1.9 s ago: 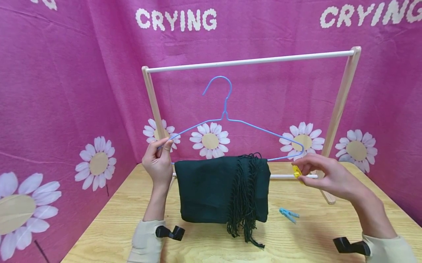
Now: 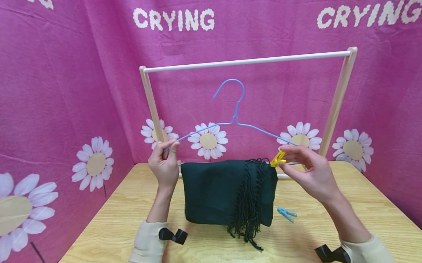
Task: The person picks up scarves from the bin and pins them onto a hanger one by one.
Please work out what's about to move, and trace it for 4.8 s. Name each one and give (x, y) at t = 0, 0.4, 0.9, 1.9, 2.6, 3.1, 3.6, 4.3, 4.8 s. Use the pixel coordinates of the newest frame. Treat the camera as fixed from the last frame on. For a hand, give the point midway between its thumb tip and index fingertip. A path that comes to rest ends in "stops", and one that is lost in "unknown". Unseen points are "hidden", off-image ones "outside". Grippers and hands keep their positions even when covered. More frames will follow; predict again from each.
blue wire hanger: (235, 122) (237, 123) (239, 124) (233, 120) (234, 120) (229, 119) stops
dark green fringed scarf: (229, 193) (230, 194) (230, 195) (226, 192) (225, 191) (223, 190) stops
yellow clothespin: (278, 159) (278, 161) (277, 164) (269, 158) (269, 158) (265, 157) stops
right hand: (280, 158) (280, 159) (280, 160) (276, 157) (280, 173) (280, 186) (278, 193) (292, 202) (290, 207)

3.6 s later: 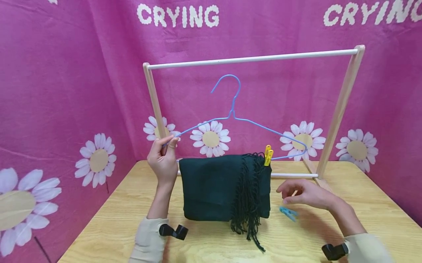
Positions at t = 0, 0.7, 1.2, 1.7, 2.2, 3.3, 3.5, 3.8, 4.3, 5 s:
blue clothespin: (289, 213) (289, 213) (289, 213) (288, 212) (287, 211) (285, 187) (284, 182) (278, 177) (259, 170) (222, 158)
right hand: (281, 193) (295, 201) (292, 207) (291, 209) (289, 210) (288, 187) (288, 181) (284, 177) (266, 168) (228, 158)

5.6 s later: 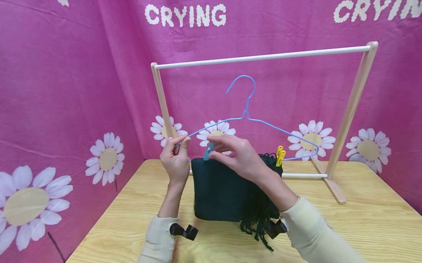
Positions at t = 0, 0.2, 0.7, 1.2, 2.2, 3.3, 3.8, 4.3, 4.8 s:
blue wire hanger: (246, 118) (247, 117) (249, 118) (255, 118) (248, 116) (243, 114) stops
yellow clothespin: (280, 156) (280, 155) (283, 156) (289, 157) (287, 151) (282, 153) (279, 150) (281, 154) (282, 154)
blue clothespin: (209, 151) (202, 153) (199, 157) (201, 162) (197, 157) (194, 155) stops
right hand: (212, 150) (205, 151) (200, 149) (200, 155) (238, 147) (294, 144) (296, 147) (300, 147) (301, 147)

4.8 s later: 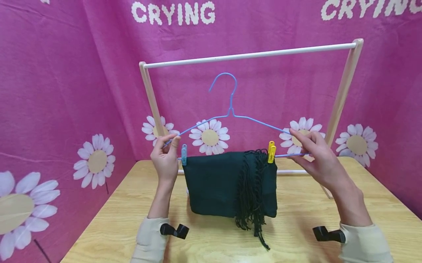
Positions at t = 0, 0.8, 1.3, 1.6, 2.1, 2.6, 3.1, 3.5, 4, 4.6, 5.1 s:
blue wire hanger: (231, 115) (239, 104) (248, 98) (256, 92) (263, 92) (272, 83) (278, 80) (293, 76) (305, 72) (282, 85) (288, 85)
dark green fringed scarf: (231, 184) (240, 171) (244, 167) (248, 163) (257, 162) (263, 152) (266, 147) (276, 142) (279, 136) (270, 148) (280, 146)
yellow clothespin: (272, 152) (281, 141) (288, 138) (293, 135) (301, 135) (307, 129) (308, 126) (316, 123) (320, 122) (303, 131) (311, 131)
blue clothespin: (184, 155) (191, 140) (195, 132) (201, 126) (211, 125) (221, 113) (229, 107) (246, 99) (255, 93) (244, 109) (252, 109)
left hand: (183, 136) (171, 135) (168, 144) (169, 148) stops
right hand: (290, 145) (304, 138) (312, 136) (318, 134) (327, 133) (333, 127) (333, 127) (342, 125) (342, 124) (324, 130) (331, 128)

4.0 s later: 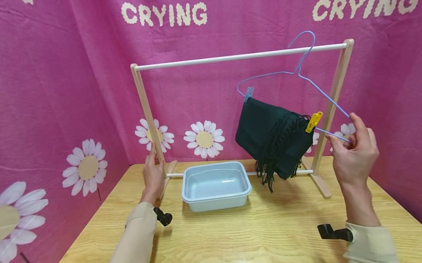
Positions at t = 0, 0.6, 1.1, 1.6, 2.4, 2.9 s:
blue wire hanger: (297, 73) (275, 86) (281, 86) stops
dark green fringed scarf: (274, 137) (265, 150) (275, 147) (274, 148) (279, 154) (273, 151)
yellow clothespin: (314, 122) (297, 131) (305, 132) (307, 132) (309, 133) (293, 136)
blue clothespin: (249, 94) (238, 110) (246, 110) (246, 111) (254, 113) (257, 107)
left hand: (163, 150) (163, 150) (163, 150) (163, 150) (174, 161) (186, 162)
right hand: (335, 124) (318, 131) (325, 129) (327, 129) (347, 122) (295, 134)

